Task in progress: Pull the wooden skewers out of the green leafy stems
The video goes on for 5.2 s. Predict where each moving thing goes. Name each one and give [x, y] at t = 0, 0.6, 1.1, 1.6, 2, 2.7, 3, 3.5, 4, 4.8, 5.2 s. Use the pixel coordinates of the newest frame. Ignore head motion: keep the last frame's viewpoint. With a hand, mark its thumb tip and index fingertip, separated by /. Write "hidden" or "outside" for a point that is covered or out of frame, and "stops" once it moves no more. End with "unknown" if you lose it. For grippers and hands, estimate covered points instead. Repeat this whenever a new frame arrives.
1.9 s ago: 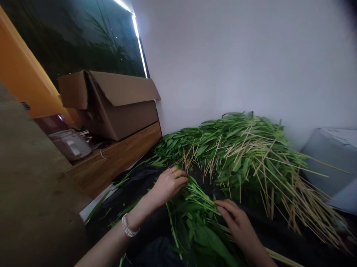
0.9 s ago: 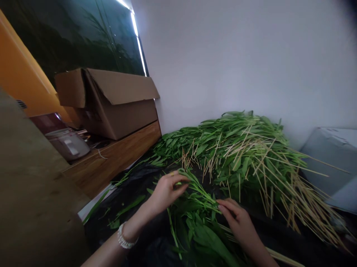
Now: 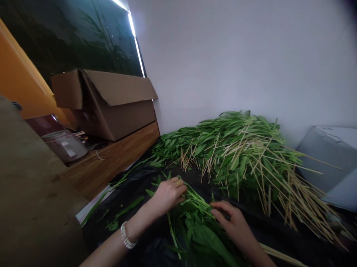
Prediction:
branched green leafy stem: [198, 198] [197, 196] [200, 202] [198, 202] [200, 197] [205, 199] [203, 202] [201, 204] [195, 198] [203, 207] [201, 204]
left hand: [184, 192]/[184, 195] [176, 175]/[178, 176] [191, 199]/[193, 199] [185, 192]/[190, 194] [170, 170]/[170, 171] [199, 194]/[201, 195] [196, 199]/[197, 197] [190, 190]/[194, 192] [166, 163]/[164, 171] [198, 211]/[196, 211] [186, 183]/[188, 186]
right hand: [212, 209]/[208, 208] [214, 207]/[211, 206] [214, 208]/[210, 207] [211, 207]/[206, 205] [218, 203]/[214, 202] [214, 204]/[211, 204] [213, 206]/[210, 205] [212, 206]/[208, 207] [213, 207]/[208, 205] [212, 212]/[205, 207] [216, 206]/[210, 204]

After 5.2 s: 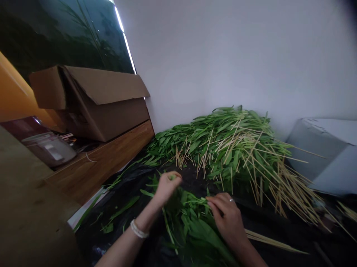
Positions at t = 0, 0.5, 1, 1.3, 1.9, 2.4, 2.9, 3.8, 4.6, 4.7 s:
branched green leafy stem: [195, 200] [199, 190] [201, 195] [199, 193] [200, 197] [204, 202] [206, 202] [203, 198] [202, 195] [202, 195]
left hand: [181, 181]/[183, 183] [160, 163]/[160, 171] [198, 196]/[201, 189] [187, 189]/[193, 189] [191, 195]/[196, 197] [203, 197]/[209, 193] [204, 204]/[201, 204] [175, 166]/[175, 173] [193, 199]/[195, 196] [193, 198]/[195, 195]
right hand: [210, 201]/[205, 200] [216, 192]/[214, 191] [208, 198]/[206, 198] [219, 191]/[216, 193] [209, 203]/[206, 202] [209, 202]/[206, 205] [209, 202]/[209, 211] [228, 186]/[223, 189] [211, 200]/[207, 186] [211, 200]/[207, 187]

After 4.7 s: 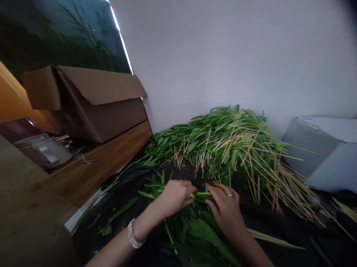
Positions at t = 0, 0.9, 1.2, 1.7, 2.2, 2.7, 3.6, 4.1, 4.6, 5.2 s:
branched green leafy stem: [201, 194] [209, 186] [209, 185] [207, 198] [205, 196] [222, 183] [242, 175] hidden hidden hidden
small sprig of green leaves: hidden hidden hidden hidden hidden hidden [229, 204] [213, 181] [220, 193] [217, 191]
left hand: [192, 198]/[194, 194] [164, 152]/[166, 158] [175, 161]/[175, 163] [205, 199]/[209, 199] [200, 196]/[203, 197] [166, 158]/[169, 162] [232, 214]/[235, 213] [216, 167]/[213, 165] [229, 183]/[223, 179] [220, 185]/[220, 178]
right hand: [210, 199]/[206, 186] [216, 193]/[213, 204] [218, 191]/[217, 205] [211, 197]/[212, 211] [210, 198]/[212, 207] [226, 184]/[221, 186] [246, 180]/[241, 178] [242, 181]/[238, 177] [224, 190]/[221, 192] [225, 191]/[223, 197]

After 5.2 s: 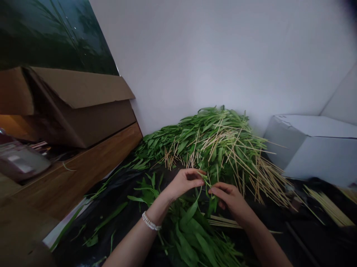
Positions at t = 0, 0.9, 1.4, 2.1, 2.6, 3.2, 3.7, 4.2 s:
small sprig of green leaves: [203, 189] [212, 197] [213, 200] [212, 201] [210, 200] [209, 194] [200, 189] hidden
left hand: [206, 183]/[206, 176] [215, 187]/[215, 182] [212, 183]/[209, 185] [209, 191]/[213, 192] [206, 193]/[209, 194] [209, 184]/[210, 181] [202, 174]/[200, 177] [220, 200]/[222, 196]
right hand: [210, 188]/[209, 194] [208, 190]/[205, 195] [208, 192]/[204, 198] [208, 194]/[210, 204] [208, 196]/[212, 206] [213, 184]/[206, 181] [212, 183]/[208, 176] [224, 178]/[221, 176]

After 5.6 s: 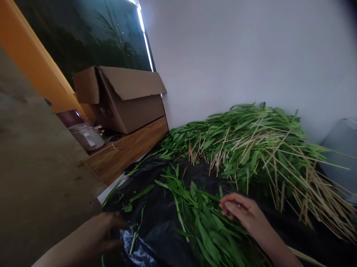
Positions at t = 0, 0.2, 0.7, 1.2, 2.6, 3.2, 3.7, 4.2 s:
long pale green leafy stem: [177, 206] [177, 206] [178, 163] [214, 189] [209, 183] [214, 180] [216, 188] [215, 186]
right hand: [224, 201]/[221, 204] [223, 203]/[220, 205] [226, 197]/[222, 199] [224, 198]/[218, 194] [224, 195]/[219, 201] [230, 191]/[228, 205] [227, 193]/[227, 209] [227, 196]/[226, 207]

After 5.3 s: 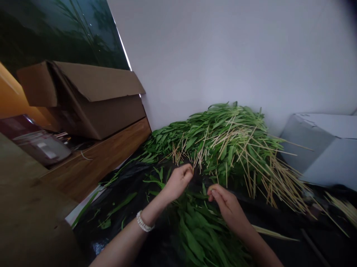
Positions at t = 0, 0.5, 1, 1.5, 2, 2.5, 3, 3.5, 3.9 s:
long pale green leafy stem: [205, 191] [194, 202] hidden hidden hidden hidden hidden hidden hidden
green stem with broad leaf tip: hidden hidden [167, 195] [177, 188] [189, 173] [193, 175] [194, 174] [191, 177] [187, 178]
left hand: [193, 174]/[195, 181] [203, 211]/[203, 206] [152, 203]/[156, 204] [154, 179]/[158, 176] [166, 173]/[171, 170] [171, 173]/[175, 172] [150, 174]/[156, 164] [166, 172]/[171, 169] [159, 169]/[161, 167]
right hand: [213, 190]/[208, 196] [201, 204]/[197, 184] [209, 195]/[202, 183] [211, 191]/[204, 183] [213, 190]/[212, 177] [219, 182]/[218, 175] [217, 183]/[212, 190] [215, 186]/[211, 193] [214, 187]/[210, 195]

